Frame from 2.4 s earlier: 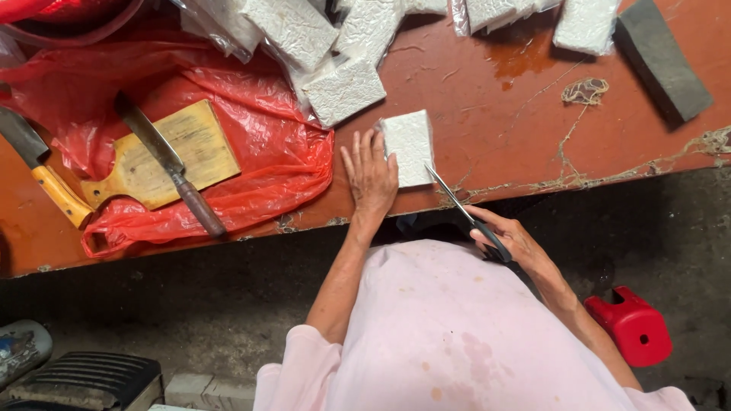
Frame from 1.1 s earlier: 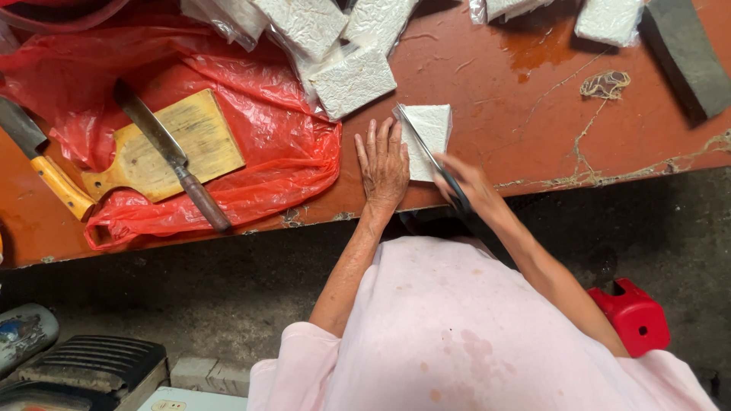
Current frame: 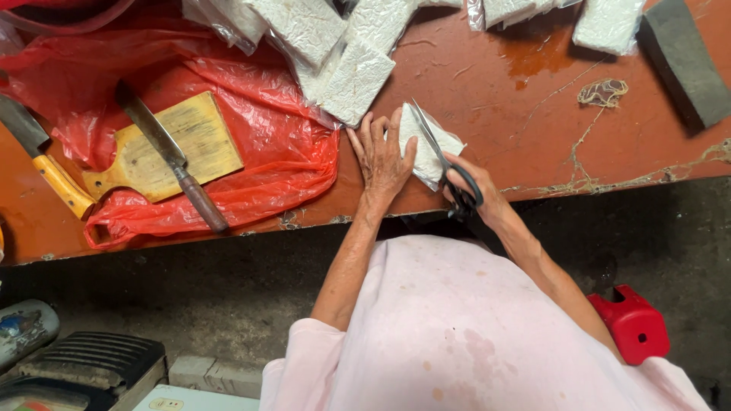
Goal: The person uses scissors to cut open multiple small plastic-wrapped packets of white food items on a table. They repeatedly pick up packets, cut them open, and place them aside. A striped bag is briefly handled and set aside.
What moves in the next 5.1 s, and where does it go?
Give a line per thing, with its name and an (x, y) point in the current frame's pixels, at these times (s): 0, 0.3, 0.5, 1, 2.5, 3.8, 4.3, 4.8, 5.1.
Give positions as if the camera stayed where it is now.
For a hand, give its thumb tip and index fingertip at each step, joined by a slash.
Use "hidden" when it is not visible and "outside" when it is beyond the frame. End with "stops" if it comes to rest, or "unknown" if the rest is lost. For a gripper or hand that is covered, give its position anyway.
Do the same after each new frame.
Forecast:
black-handled scissors: (445, 166) (446, 158) (451, 172) (444, 151) (545, 167) (486, 171) (479, 197) (469, 116) (479, 201)
white wrapped food packet: (429, 146) (430, 143) (430, 144) (447, 143) outside hidden hidden hidden hidden
white wrapped food packet: hidden hidden hidden hidden (479, 25) (447, 119) (446, 118) (448, 118) (436, 136)
left hand: (414, 140)/(398, 109) (407, 133)/(397, 108) (400, 124)/(397, 111) (406, 121)/(409, 120) (471, 10)/outside (425, 131)/(426, 100) (424, 130)/(426, 99) (426, 131)/(425, 99) (429, 150)/(410, 115)
right hand: (452, 172)/(439, 157) (456, 154)/(442, 163) (464, 174)/(442, 162) (461, 145)/(434, 150) (558, 180)/(536, 155) (484, 183)/(478, 162) (477, 205)/(473, 182) (467, 128)/(460, 111) (482, 209)/(470, 188)

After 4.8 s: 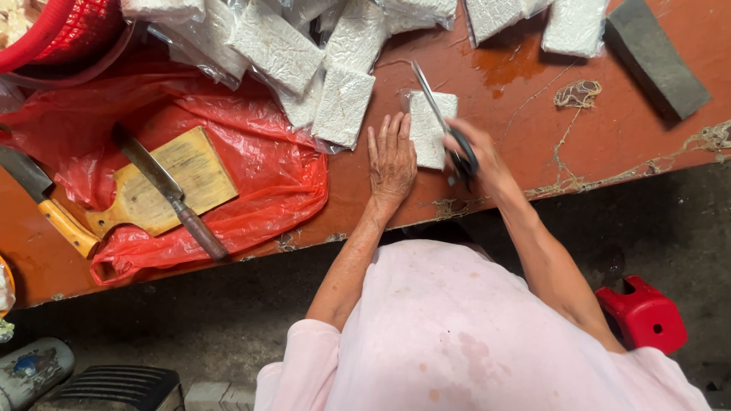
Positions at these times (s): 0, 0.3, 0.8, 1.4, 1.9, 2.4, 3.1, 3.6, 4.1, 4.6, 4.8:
black-handled scissors: (448, 130) (467, 210) (452, 178) (450, 150) (558, 146) (539, 174) (498, 199) (484, 217) (481, 210) (448, 166) (461, 208)
white wrapped food packet: (432, 130) (421, 149) (429, 148) (428, 151) outside outside outside hidden hidden hidden hidden
white wrapped food packet: (491, 16) (491, 16) (491, 16) (491, 16) (491, 16) outside (431, 155) (423, 150) stops
white wrapped food packet: hidden hidden hidden hidden hidden outside (432, 35) stops
left hand: (410, 146)/(405, 116) (414, 164)/(392, 133) (416, 146)/(398, 113) (408, 119)/(405, 110) outside outside (429, 137)/(435, 107) (412, 156)/(393, 128) (409, 154)/(398, 127) (408, 156)/(393, 129) (411, 155)/(389, 126)
right hand: (445, 142)/(439, 125) (469, 218)/(458, 197) (458, 182)/(444, 166) (466, 146)/(449, 157) (583, 157)/(545, 139) (555, 186)/(529, 166) (506, 212)/(495, 187) (485, 234)/(480, 205) (478, 219)/(469, 196) (445, 178)/(439, 158) (464, 215)/(453, 196)

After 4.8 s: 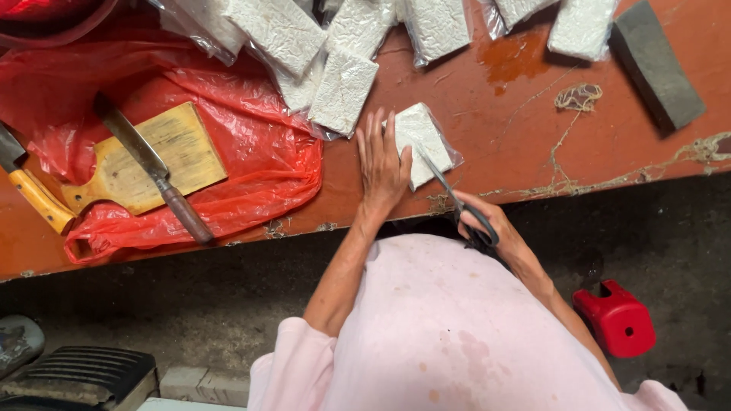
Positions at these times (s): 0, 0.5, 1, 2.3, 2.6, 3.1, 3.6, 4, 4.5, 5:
black-handled scissors: (457, 203) (443, 182) (449, 166) (539, 172) (528, 177) (476, 222) (476, 214) (471, 212) (442, 152) (447, 174)
white wrapped food packet: (424, 144) (433, 151) (429, 156) outside stops
white wrapped food packet: outside outside outside outside (435, 122) (415, 137) (420, 140) (421, 140) (419, 136) (424, 145)
left hand: (410, 147)/(389, 115) (416, 141)/(403, 112) (412, 127)/(412, 121) outside (448, 99)/(464, 56) (403, 148)/(388, 120) (404, 152)/(394, 124) (403, 151)/(395, 122) (403, 152)/(390, 122) (413, 141)/(397, 103)
right hand: (460, 211)/(449, 191) (450, 188)/(437, 171) (460, 164)/(444, 182) (554, 186)/(532, 163) (537, 191)/(519, 165) (475, 234)/(466, 206) (479, 228)/(470, 203) (467, 222)/(461, 196) (439, 163)/(433, 143) (452, 188)/(444, 169)

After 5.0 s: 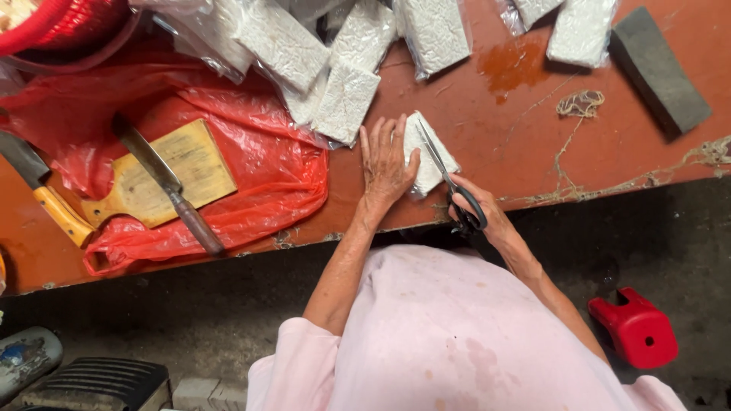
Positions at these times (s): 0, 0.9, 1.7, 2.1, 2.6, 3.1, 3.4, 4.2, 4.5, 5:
black-handled scissors: (450, 183) (434, 158) (481, 147) (518, 156) (564, 166) (476, 229) (478, 227) (454, 184) (458, 201) (430, 151)
white wrapped food packet: (428, 154) (424, 155) (329, 33) (294, 29) stops
white wrapped food packet: (535, 9) (535, 9) (535, 9) outside (493, 50) (416, 148) (421, 148) (416, 150) (421, 153) (424, 156)
left hand: (416, 151)/(400, 115) (407, 142)/(402, 120) (294, 23)/outside outside (482, 35)/outside (397, 155)/(382, 125) (409, 159)/(394, 132) (405, 162)/(387, 133) (414, 151)/(402, 116) (416, 149)/(403, 118)
right hand: (456, 197)/(447, 178) (443, 156)/(432, 163) (502, 151)/(470, 144) (532, 168)/(512, 150) (575, 180)/(556, 152) (476, 241)/(468, 213) (479, 241)/(472, 216) (452, 194)/(442, 170) (463, 214)/(454, 194) (441, 160)/(430, 153)

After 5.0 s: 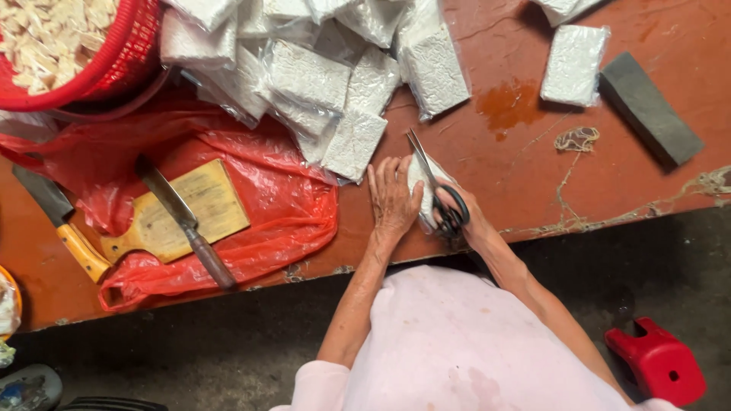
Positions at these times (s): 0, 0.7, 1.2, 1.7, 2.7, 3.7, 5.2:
black-handled scissors: (435, 186) (574, 219) (592, 145) (504, 241) (477, 247) (463, 228) (445, 216)
white wrapped food packet: (429, 190) (352, 69) (364, 83) stops
white wrapped food packet: (573, 66) (573, 66) (572, 66) (426, 183) (426, 187) (424, 188) (432, 186)
left hand: (422, 184)/(408, 156) (332, 59)/(322, 37) (571, 55)/(589, 23) (423, 193)/(415, 163) (410, 192)/(396, 168) (414, 195)/(395, 165) (414, 177)/(397, 156)
right hand: (446, 194)/(435, 188) (590, 230)/(561, 209) (598, 150)/(583, 135) (508, 260)/(496, 236) (481, 262)/(472, 237) (467, 240)/(457, 219) (450, 227)/(442, 210)

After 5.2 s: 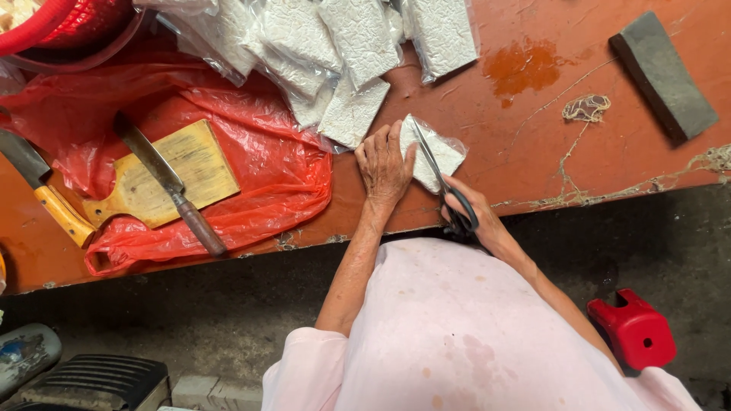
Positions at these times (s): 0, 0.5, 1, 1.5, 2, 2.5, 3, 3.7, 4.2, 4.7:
black-handled scissors: (444, 186) (434, 158) (532, 166) (546, 164) (604, 49) (525, 185) (473, 215) (450, 198) (467, 203) (463, 206)
white wrapped food packet: (432, 154) (439, 149) (326, 70) outside outside outside outside hidden hidden hidden
white wrapped food packet: outside outside outside outside outside (445, 121) (409, 140) (414, 140) (421, 153) (431, 161)
white wrapped food packet: outside outside outside outside outside (498, 89) stops
left hand: (414, 145)/(397, 121) (407, 138)/(406, 123) (266, 47)/(277, 39) outside outside (442, 133)/(426, 97) (400, 160)/(379, 130) (401, 159)/(388, 133) (407, 171)/(394, 142) (421, 164)/(406, 125)
right hand: (448, 198)/(441, 180) (446, 161)/(433, 165) (549, 173)/(518, 172) (564, 166)/(536, 149) (611, 53)/(591, 68) (525, 201)/(521, 178) (477, 230)/(470, 202) (442, 204)/(441, 178) (474, 211)/(454, 190) (470, 215)/(457, 194)

